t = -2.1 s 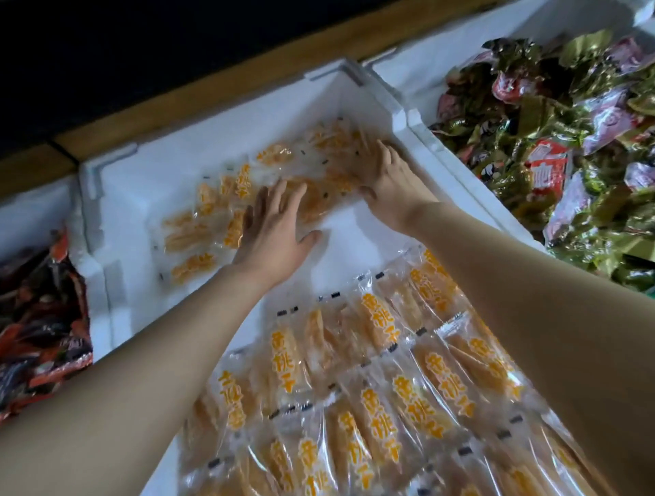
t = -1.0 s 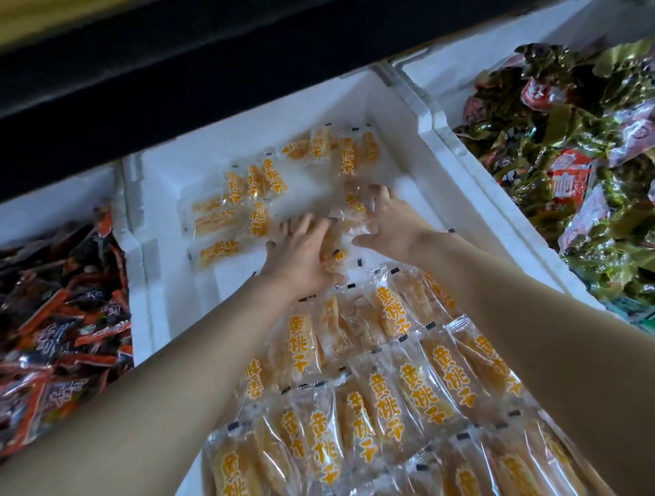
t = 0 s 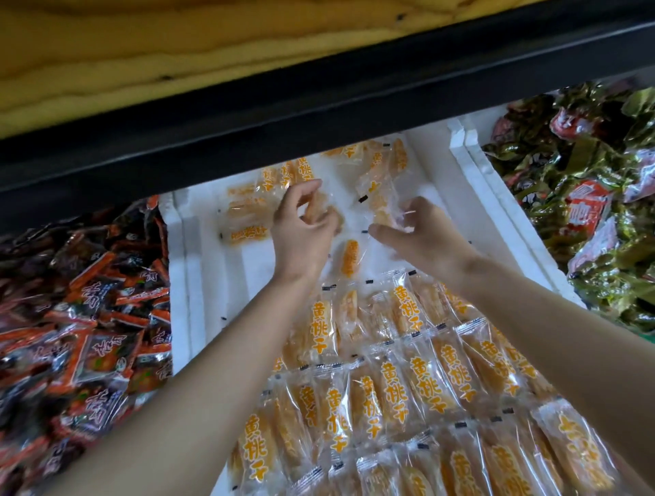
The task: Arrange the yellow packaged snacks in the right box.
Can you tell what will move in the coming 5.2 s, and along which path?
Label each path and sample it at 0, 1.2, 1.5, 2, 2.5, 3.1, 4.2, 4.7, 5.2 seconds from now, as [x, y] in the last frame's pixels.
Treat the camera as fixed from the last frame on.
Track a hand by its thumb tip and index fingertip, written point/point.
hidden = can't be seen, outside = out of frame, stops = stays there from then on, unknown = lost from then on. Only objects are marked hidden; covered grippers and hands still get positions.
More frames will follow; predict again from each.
yellow dried peach packet: [387, 217] [306, 430] outside outside outside outside stops
yellow dried peach packet: [317, 208] [209, 449] outside outside outside outside outside outside outside
yellow dried peach packet: hidden [166, 450] outside outside outside outside outside outside outside
yellow dried peach packet: [381, 199] [349, 259] stops
left hand: [332, 214]/[325, 181] [226, 427]/[192, 410] [209, 483]/[176, 459] outside/[173, 486] outside/[124, 490] outside/[179, 493] outside/[185, 431] outside/[189, 455] outside/[207, 456]
right hand: [366, 222]/[381, 212] [283, 458]/[289, 451] outside/[213, 468] outside outside outside/[229, 487] outside outside/[283, 470] outside/[291, 471]

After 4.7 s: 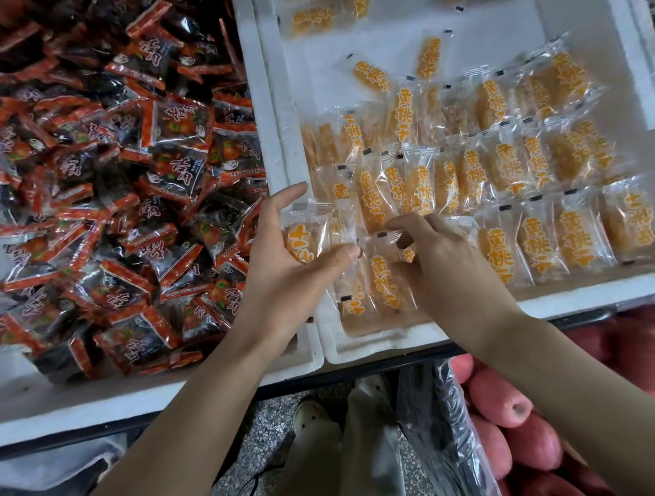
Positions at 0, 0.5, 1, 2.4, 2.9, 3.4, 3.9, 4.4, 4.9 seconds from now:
yellow dried peach packet: [343, 233] [353, 239] [414, 215] [440, 256] [434, 272] stops
yellow dried peach packet: [302, 240] [313, 246] [356, 225] [379, 243] [382, 231] [449, 231] [479, 236] [491, 230] [489, 237]
left hand: [357, 243]/[313, 177] [371, 245]/[327, 184] [401, 228]/[381, 205] [382, 184]/[388, 204] [429, 242]/[405, 210] [463, 274]/[444, 221] [473, 240]/[461, 244] [469, 252]/[474, 237] [449, 251]/[440, 224]
right hand: [393, 258]/[381, 218] [398, 242]/[390, 218] [443, 188]/[435, 198] [447, 231]/[459, 215] [434, 232]/[425, 206] [479, 212]/[472, 198] [491, 212]/[504, 233] [493, 242]/[495, 212] [484, 224]/[487, 227]

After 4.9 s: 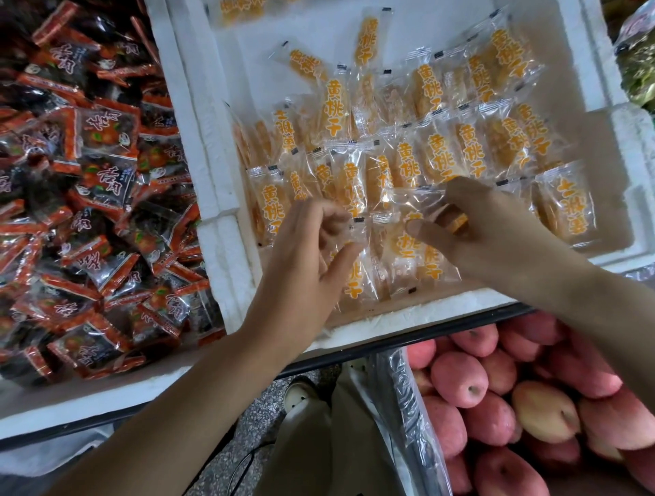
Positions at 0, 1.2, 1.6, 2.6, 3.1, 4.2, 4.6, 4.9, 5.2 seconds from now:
yellow dried peach packet: [407, 237] [396, 260] hidden hidden hidden hidden hidden hidden hidden
yellow dried peach packet: [366, 40] [366, 40] [366, 40] [342, 27] [261, 81] [257, 72] [251, 131] [249, 130] [248, 124]
yellow dried peach packet: [306, 65] [306, 65] [306, 67] [302, 40] [219, 84] [165, 112] [169, 126] [184, 136] [200, 107]
left hand: [365, 255]/[353, 228] [369, 149]/[358, 132] [294, 59]/[311, 47] [322, 41]/[336, 56] [253, 78]/[257, 68] [195, 102]/[187, 91] [163, 98]/[184, 111] [202, 134]/[192, 121] [219, 117]/[207, 94]
right hand: [402, 225]/[407, 226] [413, 120]/[405, 95] [376, 40]/outside [325, 48]/[345, 57] [275, 81]/[255, 108] [278, 45]/[280, 53] [241, 96]/[232, 87] [241, 102]/[220, 78] [204, 56]/[197, 54]

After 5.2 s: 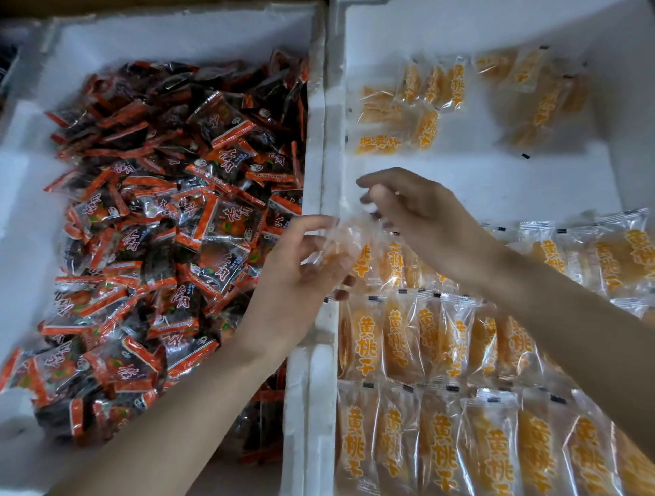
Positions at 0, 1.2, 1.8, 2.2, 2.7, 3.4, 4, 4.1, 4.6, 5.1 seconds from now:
yellow dried peach packet: [343, 245] [444, 261] [401, 263] stops
yellow dried peach packet: [380, 143] [380, 143] [380, 143] [380, 143] [363, 146] [400, 206] stops
yellow dried peach packet: [427, 128] [427, 128] [427, 128] [427, 128] [430, 128] [420, 187] stops
yellow dried peach packet: [377, 94] [377, 94] [377, 94] [377, 94] [377, 94] [377, 94] [377, 94] [377, 94] [378, 136] hidden
yellow dried peach packet: [411, 83] [411, 83] [411, 83] [411, 83] [411, 83] hidden hidden hidden [410, 160] [440, 130]
yellow dried peach packet: [434, 84] [434, 84] [434, 84] [434, 84] [434, 84] [452, 94] [445, 129] [452, 134] [427, 145] [459, 137]
yellow dried peach packet: [457, 85] [457, 85] [457, 85] [457, 85] [457, 85] [466, 123] [485, 144] [492, 145] [516, 178] [544, 216]
yellow dried peach packet: [494, 63] [494, 63] [494, 63] [494, 63] [494, 63] [494, 63] [485, 90] [484, 104] [471, 127] [475, 145]
yellow dried peach packet: [527, 65] [527, 65] [527, 65] [527, 65] [527, 65] [525, 71] [510, 117] [508, 126] [527, 118] [513, 124]
yellow dried peach packet: [545, 105] [545, 105] [545, 105] [545, 105] [552, 105] [516, 189] stops
yellow dried peach packet: [526, 136] [526, 136] [526, 136] [526, 136] [533, 135] [460, 191] stops
yellow dried peach packet: [576, 93] [576, 93] [576, 93] [576, 93] [574, 93] [493, 124] [510, 164] [516, 167] hidden hidden
left hand: [358, 258]/[352, 234] [450, 262]/[438, 224] [354, 285]/[367, 256] [377, 259]/[376, 245] [452, 143]/[425, 96] [481, 105]/[466, 68] [466, 135]/[473, 110] [459, 132]/[470, 109] [437, 175]/[423, 131] [468, 128]/[437, 117]
right hand: [361, 203]/[351, 196] [441, 296]/[456, 272] [385, 224]/[397, 209] [405, 217]/[412, 202] [522, 121]/[563, 83] [498, 99]/[518, 53] [490, 130]/[480, 87] [496, 141]/[482, 106] [453, 144]/[452, 135] [509, 150]/[501, 124]

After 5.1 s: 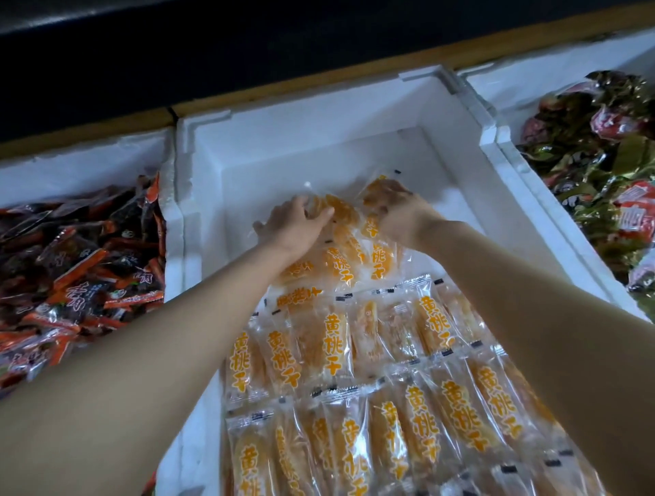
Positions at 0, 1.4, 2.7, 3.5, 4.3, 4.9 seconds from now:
yellow dried peach packet: [317, 209] [345, 195] [416, 341] [505, 357] [500, 380] hidden
yellow dried peach packet: [336, 211] [371, 186] [453, 335] hidden hidden hidden
yellow dried peach packet: [348, 217] [394, 186] [496, 374] hidden hidden hidden
yellow dried peach packet: [377, 190] [436, 201] [533, 330] [634, 357] hidden hidden
left hand: [332, 205]/[309, 199] [373, 200]/[337, 186] [491, 401]/[416, 321] [519, 366]/[513, 394] [499, 410]/[495, 380] [392, 449]/[383, 411]
right hand: [379, 214]/[369, 192] [406, 215]/[441, 181] [494, 335]/[506, 341] [605, 356]/[617, 301] [490, 366]/[507, 344] [447, 411]/[418, 355]

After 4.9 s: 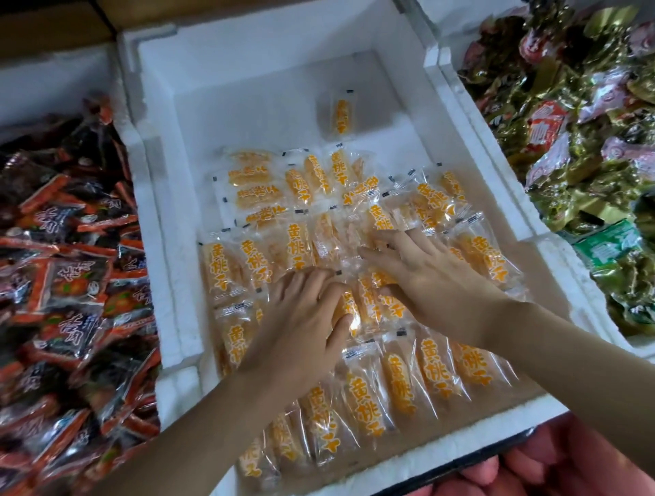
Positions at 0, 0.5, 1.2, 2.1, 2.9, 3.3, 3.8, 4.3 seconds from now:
yellow dried peach packet: [340, 168] [336, 164] [325, 153] [408, 226] [463, 312] [490, 320] [477, 351] hidden
yellow dried peach packet: [299, 186] [299, 186] [302, 156] [376, 230] [415, 298] [418, 304] [425, 319] [507, 338]
left hand: [346, 310]/[341, 293] [291, 199]/[281, 183] [334, 151]/[298, 136] [423, 237]/[384, 187] [481, 304]/[437, 253] [434, 267]/[428, 273] [431, 285]/[432, 285] [520, 318]/[486, 305]
right hand: [388, 285]/[366, 247] [333, 173]/[343, 141] [329, 168]/[328, 165] [436, 331]/[440, 306] [429, 333]/[484, 340] [474, 334]/[496, 315] [482, 356]/[497, 336] [490, 359]/[501, 312]

